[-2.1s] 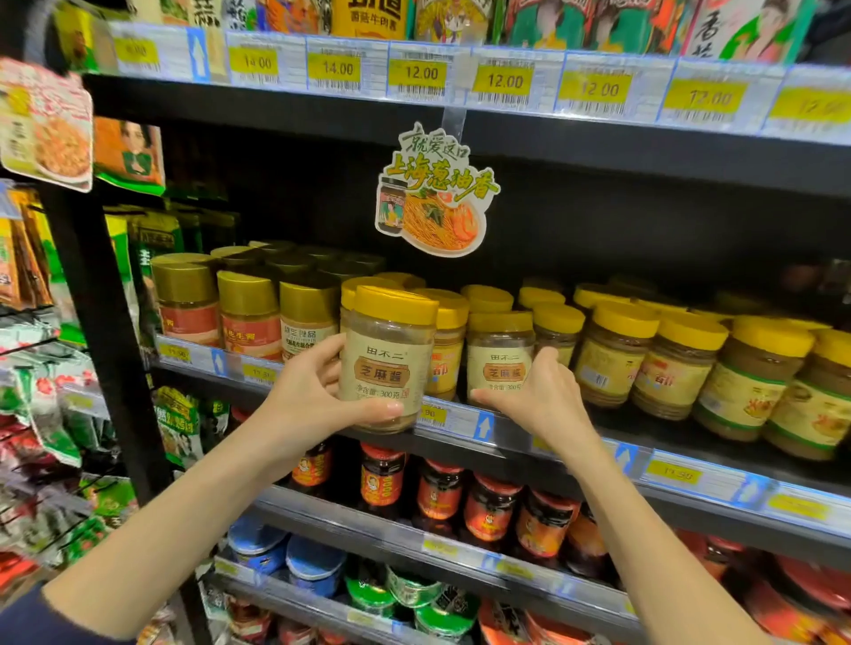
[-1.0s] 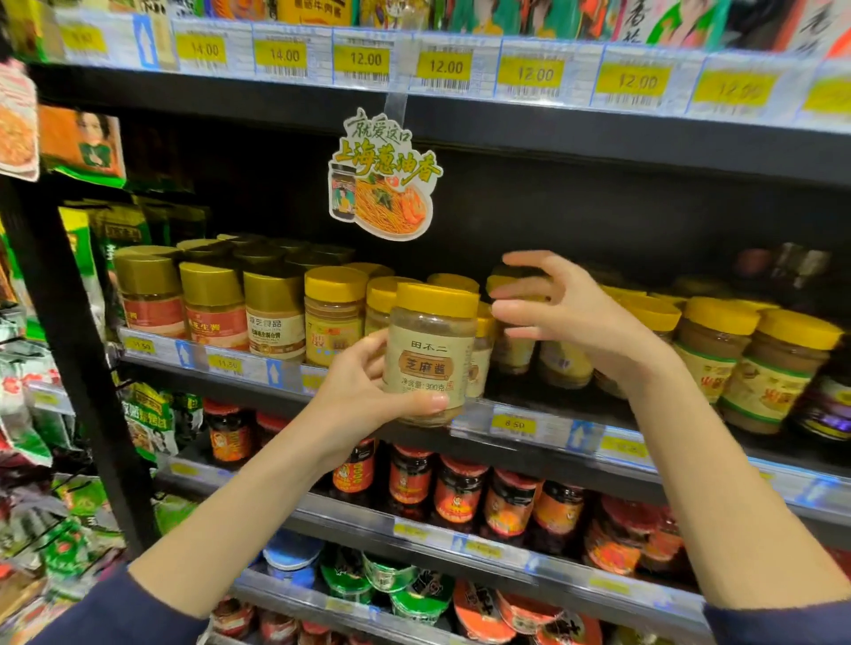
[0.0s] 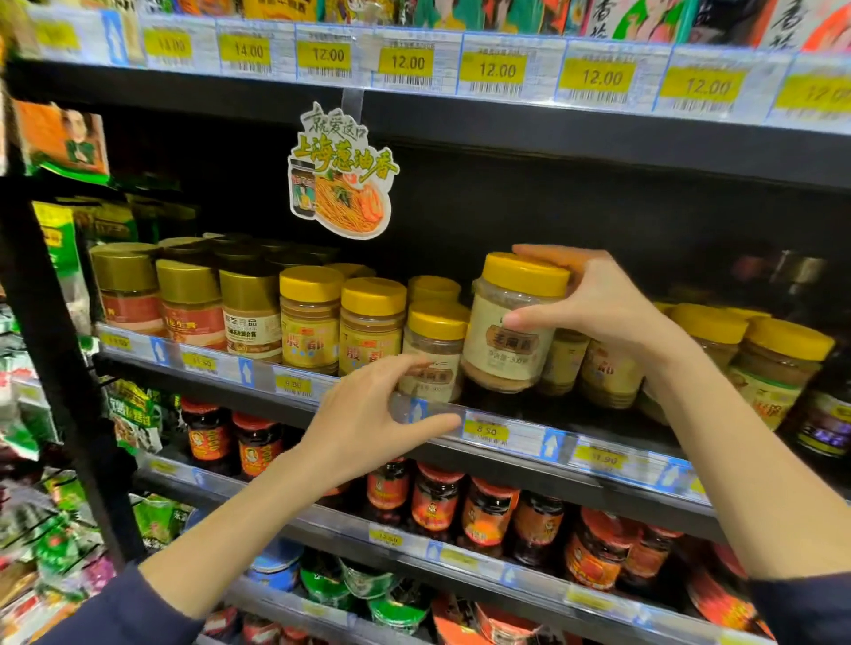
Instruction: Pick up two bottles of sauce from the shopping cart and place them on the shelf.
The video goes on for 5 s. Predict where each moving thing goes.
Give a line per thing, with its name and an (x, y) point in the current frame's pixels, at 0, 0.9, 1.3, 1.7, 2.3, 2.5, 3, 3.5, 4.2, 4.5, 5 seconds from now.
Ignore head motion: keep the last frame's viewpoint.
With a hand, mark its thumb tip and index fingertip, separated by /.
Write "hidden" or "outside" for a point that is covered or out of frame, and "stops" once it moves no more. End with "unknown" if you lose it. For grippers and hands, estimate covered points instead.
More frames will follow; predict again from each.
sesame paste jar with yellow lid and cream label: (513, 323) (506, 366) (504, 364) (498, 367) (498, 367) hidden hidden hidden hidden hidden hidden
left hand: (462, 422)/(438, 353) (403, 430)/(399, 377) (391, 423)/(395, 373) (300, 458)/(323, 398) outside outside outside outside outside outside outside
right hand: (512, 319)/(506, 245) (494, 380)/(500, 304) (497, 380)/(509, 300) (507, 439)/(524, 354) (33, 608)/(96, 487) outside outside outside outside outside outside

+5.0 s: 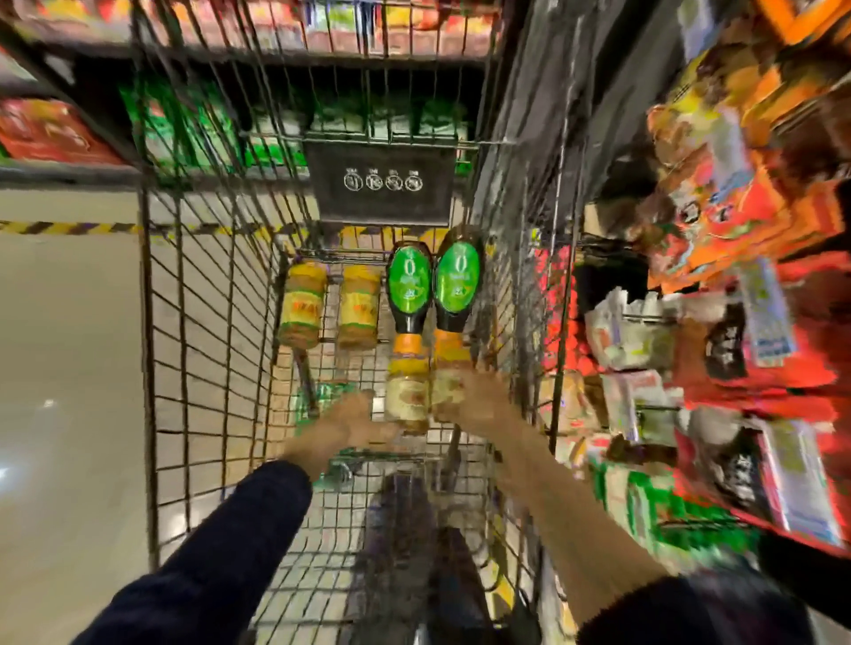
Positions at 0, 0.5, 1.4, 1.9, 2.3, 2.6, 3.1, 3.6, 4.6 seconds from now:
sesame paste jar with yellow lid and cream label: (407, 394) (406, 392) (398, 395) (375, 382) (355, 345) (382, 274) hidden hidden hidden
sesame paste jar with yellow lid and cream label: (451, 383) (453, 385) (442, 385) (437, 378) (457, 347) (569, 334) hidden hidden hidden
left hand: (401, 427)/(364, 410) (423, 412)/(412, 382) (415, 417)/(410, 394) (401, 402)/(375, 390) (398, 406)/(356, 355) (402, 369)/(380, 318) unknown
right hand: (434, 412)/(453, 376) (436, 396)/(456, 393) (415, 399)/(440, 394) (413, 390)/(434, 397) (440, 392)/(453, 365) (517, 422)/(542, 352) unknown

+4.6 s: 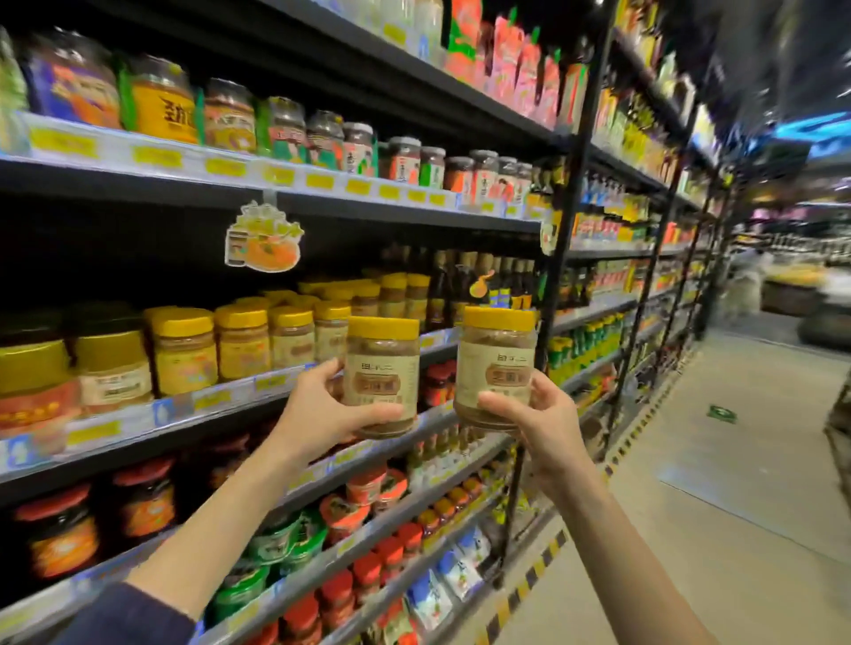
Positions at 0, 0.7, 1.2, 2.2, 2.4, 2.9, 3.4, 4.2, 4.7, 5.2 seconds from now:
sesame paste jar with yellow lid and cream label: (382, 376) (469, 331) (467, 316) (367, 310) (365, 311) (365, 313) (372, 313) (434, 288) (421, 305) (413, 312)
sesame paste jar with yellow lid and cream label: (495, 367) (539, 330) (513, 305) (373, 312) (365, 319) (361, 327) (367, 324) stops
left hand: (402, 414)/(378, 369) (479, 356)/(470, 324) (476, 336)/(458, 312) (370, 338)/(350, 313) (370, 339)/(348, 315) (371, 342)/(348, 315) (377, 341)/(352, 315) (437, 310)/(413, 285) (425, 341)/(387, 322) (416, 348)/(387, 328)
right hand: (476, 401)/(485, 370) (522, 345)/(535, 329) (510, 318)/(512, 305) (371, 327)/(374, 311) (368, 334)/(364, 316) (368, 348)/(357, 326) (374, 326)/(369, 314) (435, 283)/(408, 272) (410, 310)/(396, 293) (405, 319)/(384, 298)

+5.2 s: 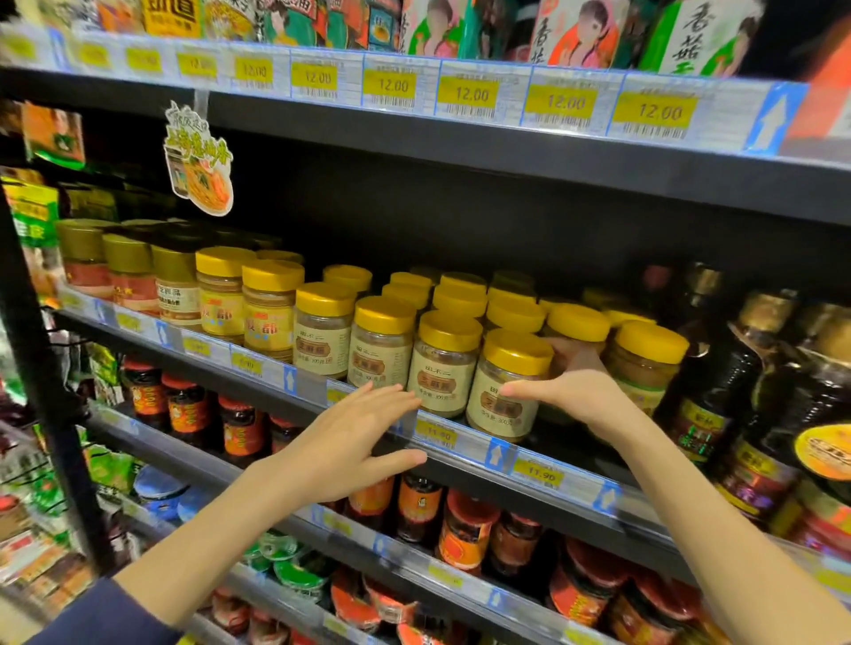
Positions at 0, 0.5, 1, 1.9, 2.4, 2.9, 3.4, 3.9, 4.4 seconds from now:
sesame paste jar with yellow lid and cream label: (508, 384) (504, 383) (447, 401) hidden hidden hidden hidden hidden hidden
left hand: (433, 453)/(437, 385) (404, 461)/(414, 390) outside/(23, 462) outside outside outside outside outside outside
right hand: (494, 390)/(514, 338) (501, 405)/(526, 372) (165, 542)/(214, 439) outside outside outside outside outside outside

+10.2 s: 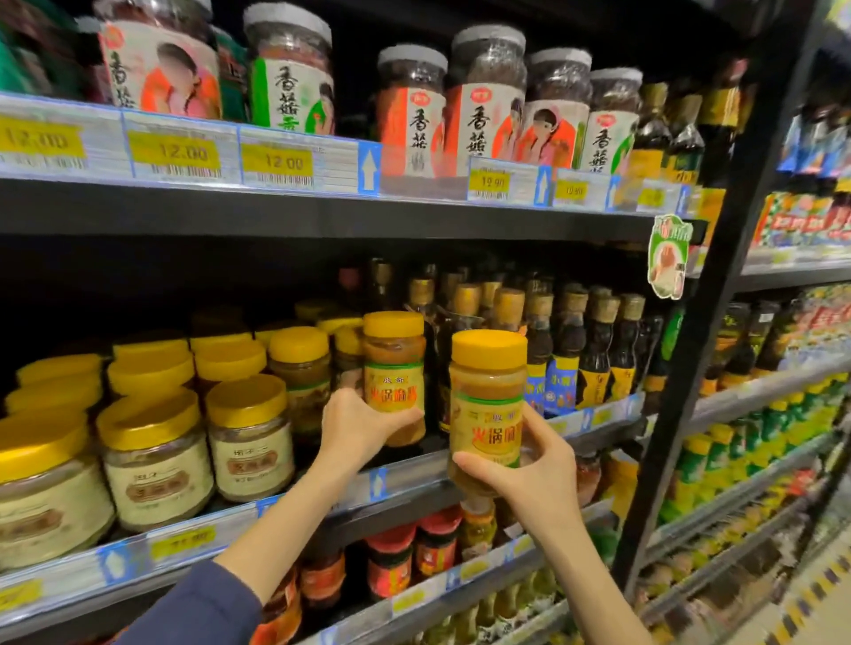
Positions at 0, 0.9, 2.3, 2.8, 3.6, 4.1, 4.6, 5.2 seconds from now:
hot pot sauce jar with yellow and green label: (394, 378) (398, 396) (405, 394) stops
hot pot sauce jar with yellow and green label: (487, 411) (486, 415) (355, 405) (338, 388) (333, 416) (335, 412) (337, 424) (337, 424)
left hand: (423, 410)/(381, 383) (428, 442)/(402, 415) (376, 366)/(365, 318) (363, 354)/(359, 311) (359, 395)/(353, 339) (351, 397)/(342, 335) (215, 575)/(211, 474) unknown
right hand: (454, 458)/(487, 401) (457, 464)/(482, 414) (318, 462)/(366, 381) (361, 493)/(380, 416) (386, 528)/(384, 457) (390, 529)/(385, 459) (407, 553)/(390, 455) outside

